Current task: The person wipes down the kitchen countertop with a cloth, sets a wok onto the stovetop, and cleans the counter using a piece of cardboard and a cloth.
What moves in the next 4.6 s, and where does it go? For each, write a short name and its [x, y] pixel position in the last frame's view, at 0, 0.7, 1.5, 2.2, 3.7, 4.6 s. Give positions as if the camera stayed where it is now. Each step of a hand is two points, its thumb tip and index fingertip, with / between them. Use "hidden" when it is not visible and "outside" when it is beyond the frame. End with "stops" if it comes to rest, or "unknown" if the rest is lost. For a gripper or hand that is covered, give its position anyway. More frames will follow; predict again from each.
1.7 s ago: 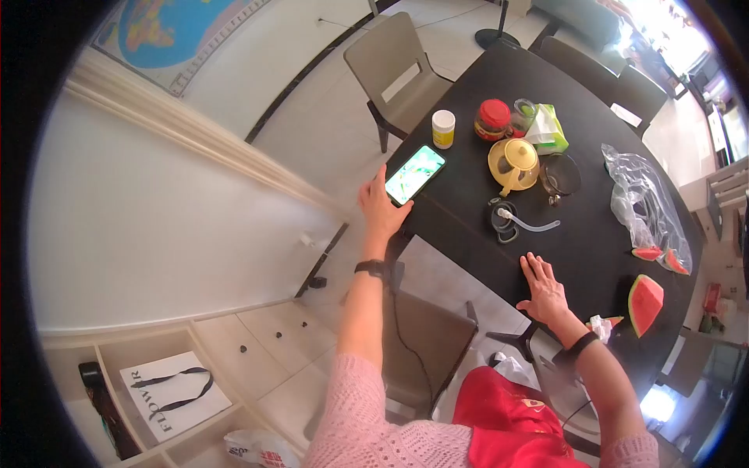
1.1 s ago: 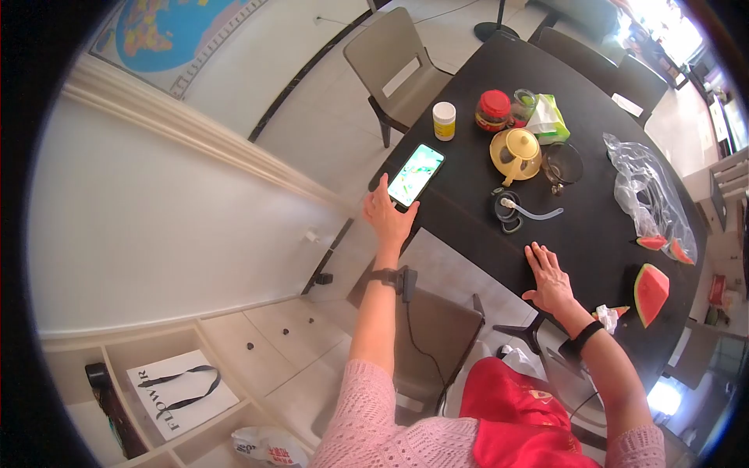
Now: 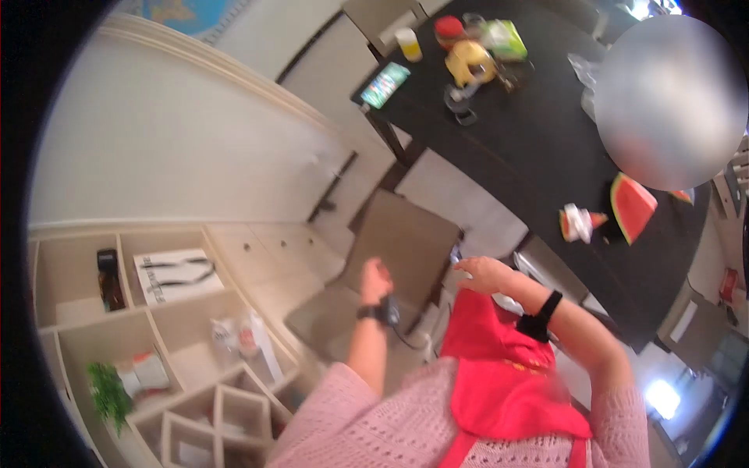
left hand: [378, 260]/[379, 260] [427, 319]/[417, 313] [559, 322]/[553, 323] [679, 372]/[674, 372] unknown
right hand: [459, 290]/[457, 272] [588, 387]/[585, 380] [568, 445]/[566, 443] outside/[597, 467] [680, 434]/[679, 433] [677, 447]/[677, 446]

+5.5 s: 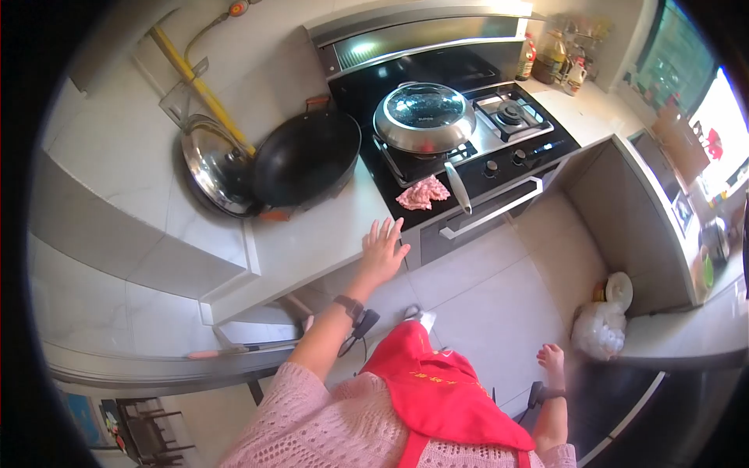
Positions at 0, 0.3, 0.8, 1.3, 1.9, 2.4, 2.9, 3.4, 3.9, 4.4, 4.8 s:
pink patterned cloth: [423, 193] [425, 194] [356, 235] [393, 203] [372, 178] [404, 212] [390, 206] [397, 226] [431, 214] [433, 213] [345, 245]
left hand: [408, 247]/[399, 220] [439, 201]/[437, 181] [369, 239]/[355, 222] [413, 208]/[395, 189] [392, 176]/[369, 167] [417, 229]/[406, 201] [412, 217]/[391, 193] [409, 244]/[405, 215] [447, 234]/[447, 201] [443, 233]/[443, 204] [364, 244]/[354, 225]
right hand: [544, 346]/[541, 345] [539, 320]/[536, 321] [545, 282]/[543, 285] [538, 277]/[537, 280] [542, 281]/[539, 283] [543, 291]/[541, 294] [535, 281]/[533, 284] [539, 283]/[537, 286] [548, 312]/[545, 315] [540, 298]/[538, 300] [536, 283]/[535, 286]

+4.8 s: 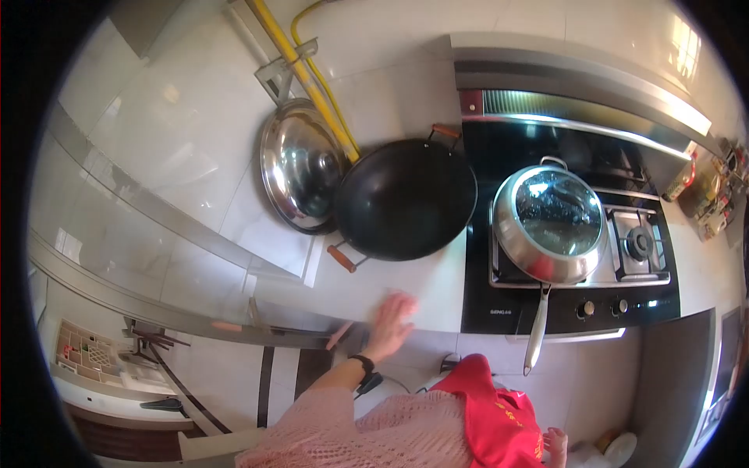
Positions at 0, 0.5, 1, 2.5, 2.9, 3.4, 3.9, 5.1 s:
pink patterned cloth: [397, 308] [446, 295] hidden [516, 331] [458, 316] [534, 325] [383, 311] [286, 307]
left hand: [412, 324]/[411, 301] [454, 308]/[440, 280] unknown

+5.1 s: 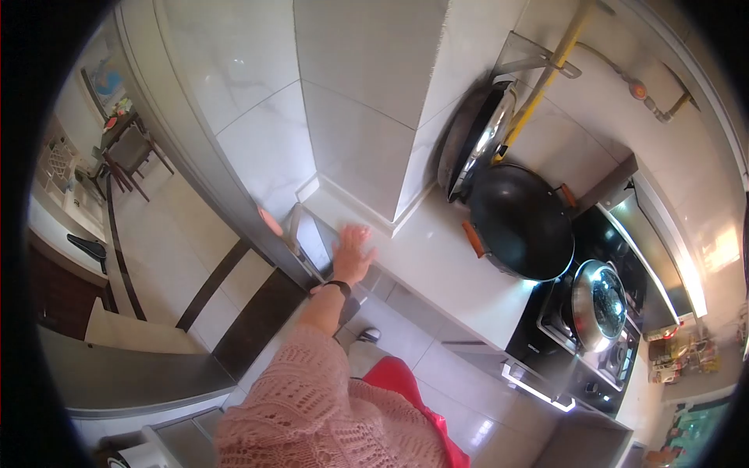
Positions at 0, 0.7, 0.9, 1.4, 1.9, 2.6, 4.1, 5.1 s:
pink patterned cloth: [355, 236] [319, 196] [328, 204] [326, 203] [369, 235] [342, 215] stops
left hand: [375, 252]/[361, 227] [342, 204]/[324, 190] [356, 215]/[337, 199] [340, 221]/[338, 205] [378, 248]/[375, 229] [359, 225]/[353, 211] [348, 212]/[342, 202] [342, 208]/[339, 198]
right hand: [474, 425]/[471, 423] [453, 375]/[453, 375] [459, 361]/[457, 361] [483, 325]/[493, 329] stops

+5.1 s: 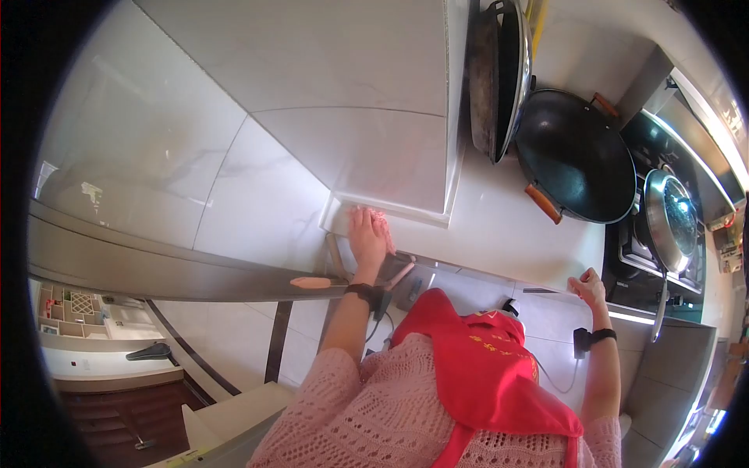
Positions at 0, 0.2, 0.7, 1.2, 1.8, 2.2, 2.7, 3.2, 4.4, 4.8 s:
pink patterned cloth: [376, 226] [383, 224] [372, 227] [383, 224] [383, 225] [393, 225] [443, 240] [440, 241] [366, 219] [354, 216]
left hand: [378, 219]/[369, 208] [394, 228]/[392, 216] [384, 227]/[371, 213] [389, 228]/[384, 217] [392, 227]/[386, 216] [407, 233]/[406, 223] [445, 273]/[449, 240] [447, 276]/[451, 244] [383, 224]/[368, 215] [380, 223]/[352, 211]

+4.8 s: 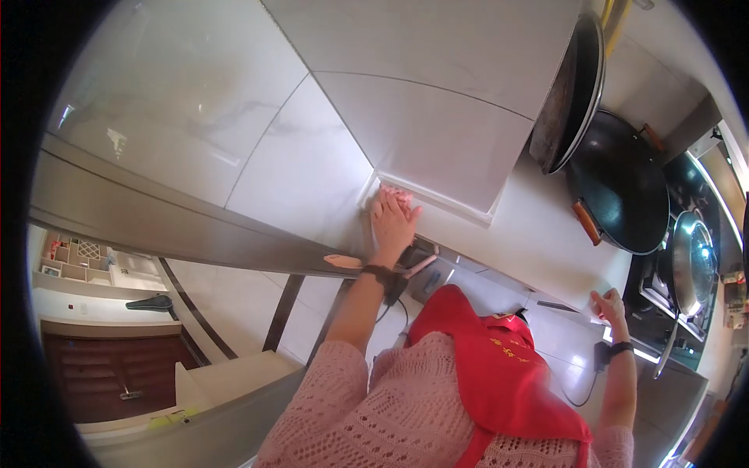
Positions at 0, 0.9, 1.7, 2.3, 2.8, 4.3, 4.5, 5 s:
pink patterned cloth: [396, 199] [396, 197] [398, 201] [396, 206] [403, 205] [406, 207] [394, 204] [409, 207]
left hand: [421, 211]/[393, 194] [417, 201]/[390, 188] [406, 204]/[391, 189] [400, 194]/[389, 191] [406, 202]/[392, 192] [414, 213]/[405, 201] [412, 214]/[397, 197] [436, 223]/[416, 201]

